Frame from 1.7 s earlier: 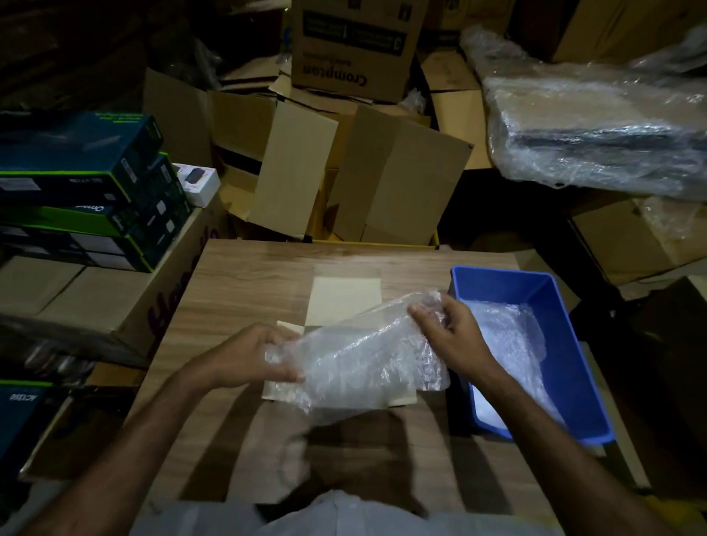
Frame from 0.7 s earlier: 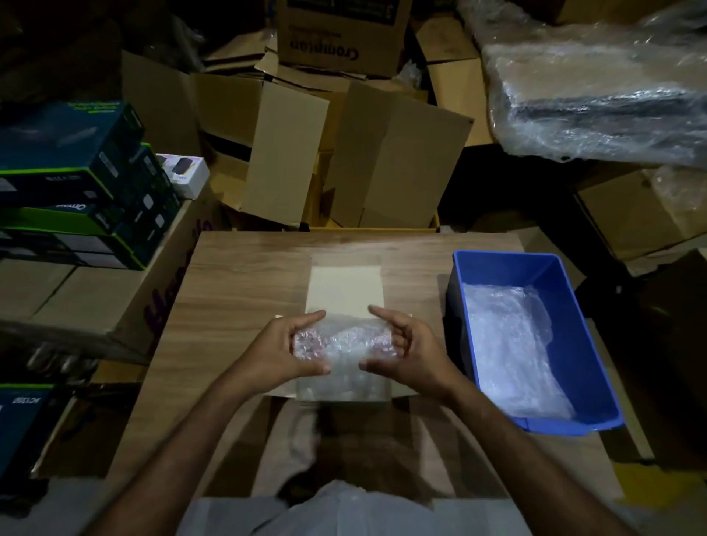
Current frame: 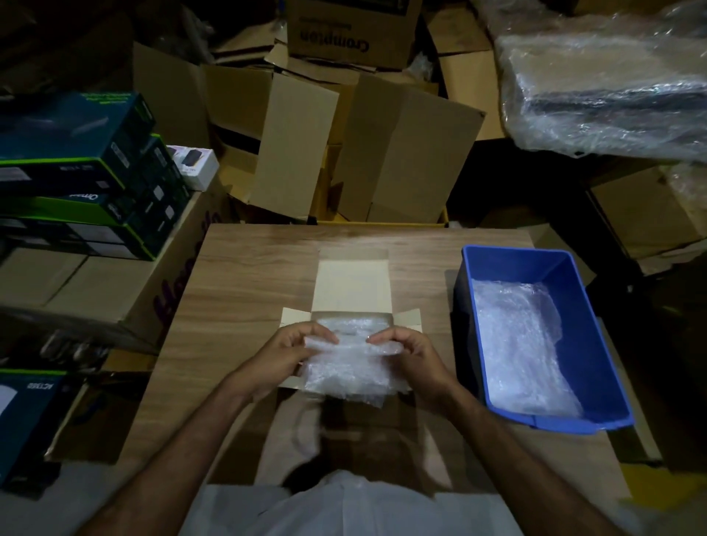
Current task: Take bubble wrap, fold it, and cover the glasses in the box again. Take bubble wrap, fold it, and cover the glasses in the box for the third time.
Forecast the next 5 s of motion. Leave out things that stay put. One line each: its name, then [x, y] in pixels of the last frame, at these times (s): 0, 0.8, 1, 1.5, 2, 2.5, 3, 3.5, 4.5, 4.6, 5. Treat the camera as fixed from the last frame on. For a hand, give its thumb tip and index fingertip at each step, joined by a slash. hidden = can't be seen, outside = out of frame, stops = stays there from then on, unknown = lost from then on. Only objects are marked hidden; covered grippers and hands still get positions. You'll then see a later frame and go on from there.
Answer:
clear bubble wrap sheet: [350, 367] [347, 374] [347, 370] [373, 351] [384, 352] [377, 352] [384, 353] stops
left hand: [322, 349]/[335, 343] [325, 353]/[339, 354] [324, 363]/[332, 337] [362, 326]/[369, 325] [373, 335]/[384, 330] [368, 359]/[388, 329] [385, 344]/[390, 311] [505, 345]/[494, 312] [489, 346]/[498, 308] stops
right hand: [375, 349]/[370, 344] [374, 354]/[365, 360] [369, 365]/[368, 346] [386, 369]/[382, 356] [384, 393]/[378, 376] [371, 379]/[373, 364] [410, 369]/[415, 331] [515, 394]/[521, 341] [516, 391]/[503, 362] [514, 393]/[498, 368] [520, 371]/[512, 366]

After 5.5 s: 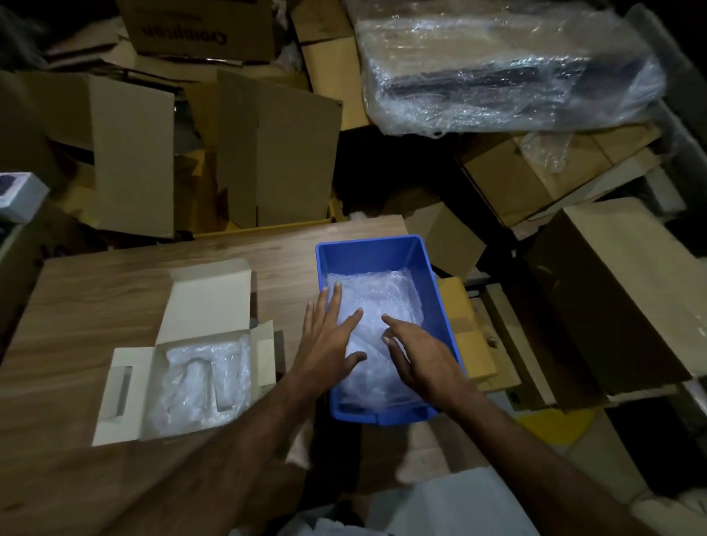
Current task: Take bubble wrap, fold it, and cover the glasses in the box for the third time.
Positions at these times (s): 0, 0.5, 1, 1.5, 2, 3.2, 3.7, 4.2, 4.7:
clear bubble wrap sheet: [373, 335] [366, 344] [245, 341] [153, 366] [151, 384] [141, 402] [151, 411] [152, 415] [160, 410]
left hand: [367, 352]/[360, 303] [345, 322]/[356, 307] [227, 313]/[222, 301] [125, 338]/[133, 357] [100, 361]/[78, 347] [90, 395]/[100, 373] [97, 420]/[112, 386] [102, 417]/[121, 400] [111, 412]/[114, 416]
right hand: [387, 340]/[383, 325] [375, 340]/[380, 299] [290, 319]/[279, 309] [167, 342]/[178, 340] [222, 353]/[205, 317] [198, 366]/[206, 354] [213, 387]/[215, 361] [212, 392]/[219, 364] [219, 387]/[202, 392]

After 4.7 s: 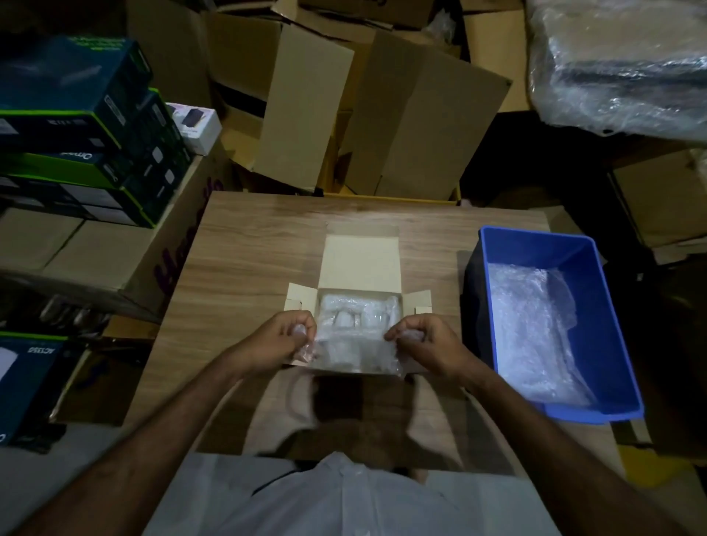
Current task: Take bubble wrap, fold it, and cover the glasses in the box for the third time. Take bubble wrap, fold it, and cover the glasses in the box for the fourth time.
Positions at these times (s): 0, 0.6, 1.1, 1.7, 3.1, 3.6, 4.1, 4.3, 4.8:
clear bubble wrap sheet: [353, 348] [351, 360] [356, 362] [358, 363] [351, 364] stops
clear bubble wrap sheet: [535, 332] [535, 332] [535, 332] [535, 332] [535, 332] [526, 326] [520, 327] [521, 327] [536, 329]
left hand: [302, 338]/[311, 343] [318, 346]/[323, 343] [324, 353]/[317, 356] [329, 354]/[344, 307] [514, 335]/[501, 301] [497, 329]/[511, 291] [498, 329]/[513, 289] [497, 329]/[513, 289] [500, 334]/[515, 289]
right hand: [398, 341]/[387, 342] [396, 354]/[381, 357] [391, 360]/[377, 352] [378, 362]/[376, 313] [533, 389]/[541, 336] [526, 378]/[511, 358] [528, 372]/[517, 344] [535, 356]/[524, 355] [554, 347]/[544, 333]

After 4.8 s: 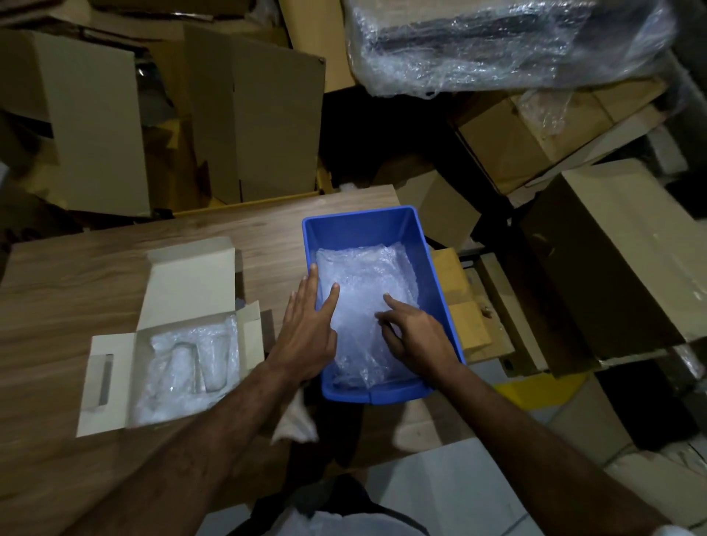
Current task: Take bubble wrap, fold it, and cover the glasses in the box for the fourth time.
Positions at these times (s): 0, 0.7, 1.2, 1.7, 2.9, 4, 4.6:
clear bubble wrap sheet: [366, 312] [366, 316] [366, 313] [363, 323] [98, 359] [119, 381] [114, 387]
left hand: [332, 327]/[335, 278] [353, 326]/[343, 279] [348, 330]/[340, 285] [347, 301]/[365, 277] [54, 330]/[86, 345] [74, 410]/[74, 357] [47, 385]/[66, 363]
right hand: [383, 325]/[377, 313] [396, 329]/[382, 329] [367, 337]/[368, 337] [367, 325]/[376, 294] [117, 336]/[131, 341] [197, 367]/[205, 325] [182, 356]/[193, 334]

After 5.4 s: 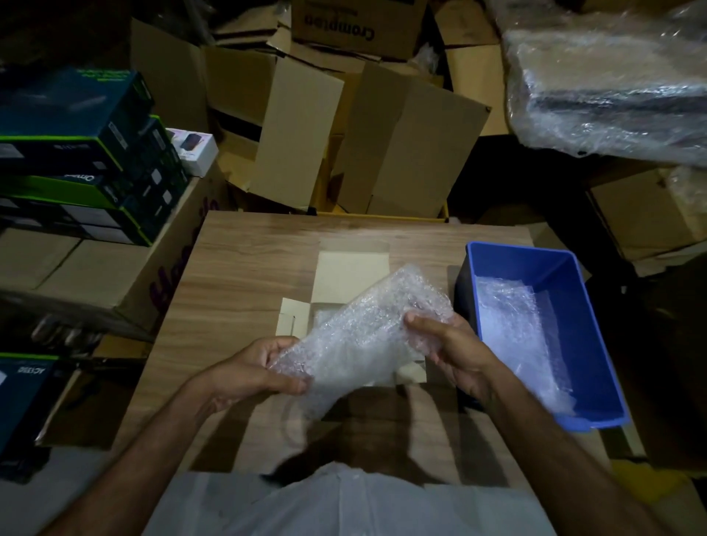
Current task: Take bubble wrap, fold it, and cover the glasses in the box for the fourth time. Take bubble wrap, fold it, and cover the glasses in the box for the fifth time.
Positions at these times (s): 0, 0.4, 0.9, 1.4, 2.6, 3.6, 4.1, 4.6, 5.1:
clear bubble wrap sheet: [360, 339] [354, 336] [353, 355] [352, 353] [349, 368] [347, 357] [346, 362] [378, 367] [378, 367]
left hand: [302, 393]/[317, 359] [288, 328]/[298, 322] [292, 342]/[306, 330] [303, 346]/[301, 319] [323, 376]/[304, 378] [321, 366]/[338, 307] [325, 345]/[343, 309] [385, 347]/[375, 302] [503, 343]/[493, 308]
right hand: [407, 322]/[402, 307] [413, 320]/[410, 312] [417, 338]/[408, 329] [399, 344]/[407, 326] [388, 375]/[374, 372] [374, 378]/[372, 317] [365, 356]/[369, 309] [402, 334]/[417, 297] [529, 373]/[536, 329]

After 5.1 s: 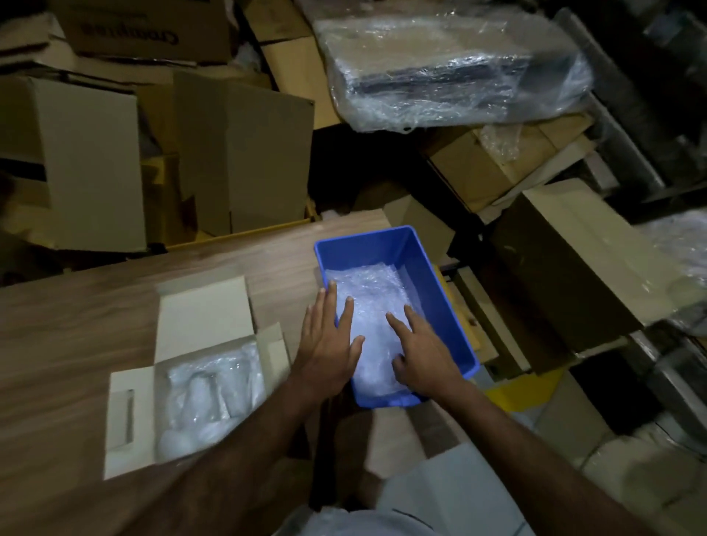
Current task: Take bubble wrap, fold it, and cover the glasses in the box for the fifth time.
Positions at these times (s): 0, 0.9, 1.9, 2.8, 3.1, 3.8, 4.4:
clear bubble wrap sheet: [372, 320] [388, 341] [215, 397] [190, 395] [186, 399] [186, 389] [180, 403]
left hand: [359, 339]/[346, 305] [377, 321]/[362, 268] [137, 329]/[158, 356] [119, 394]/[80, 350] [105, 411]/[115, 373] [113, 419]/[109, 427] [163, 379]/[172, 384]
right hand: [396, 356]/[392, 311] [412, 312]/[397, 289] [253, 289]/[203, 339] [251, 339]/[249, 336] [271, 334]/[283, 319] [235, 346]/[249, 331] [217, 360]/[203, 370]

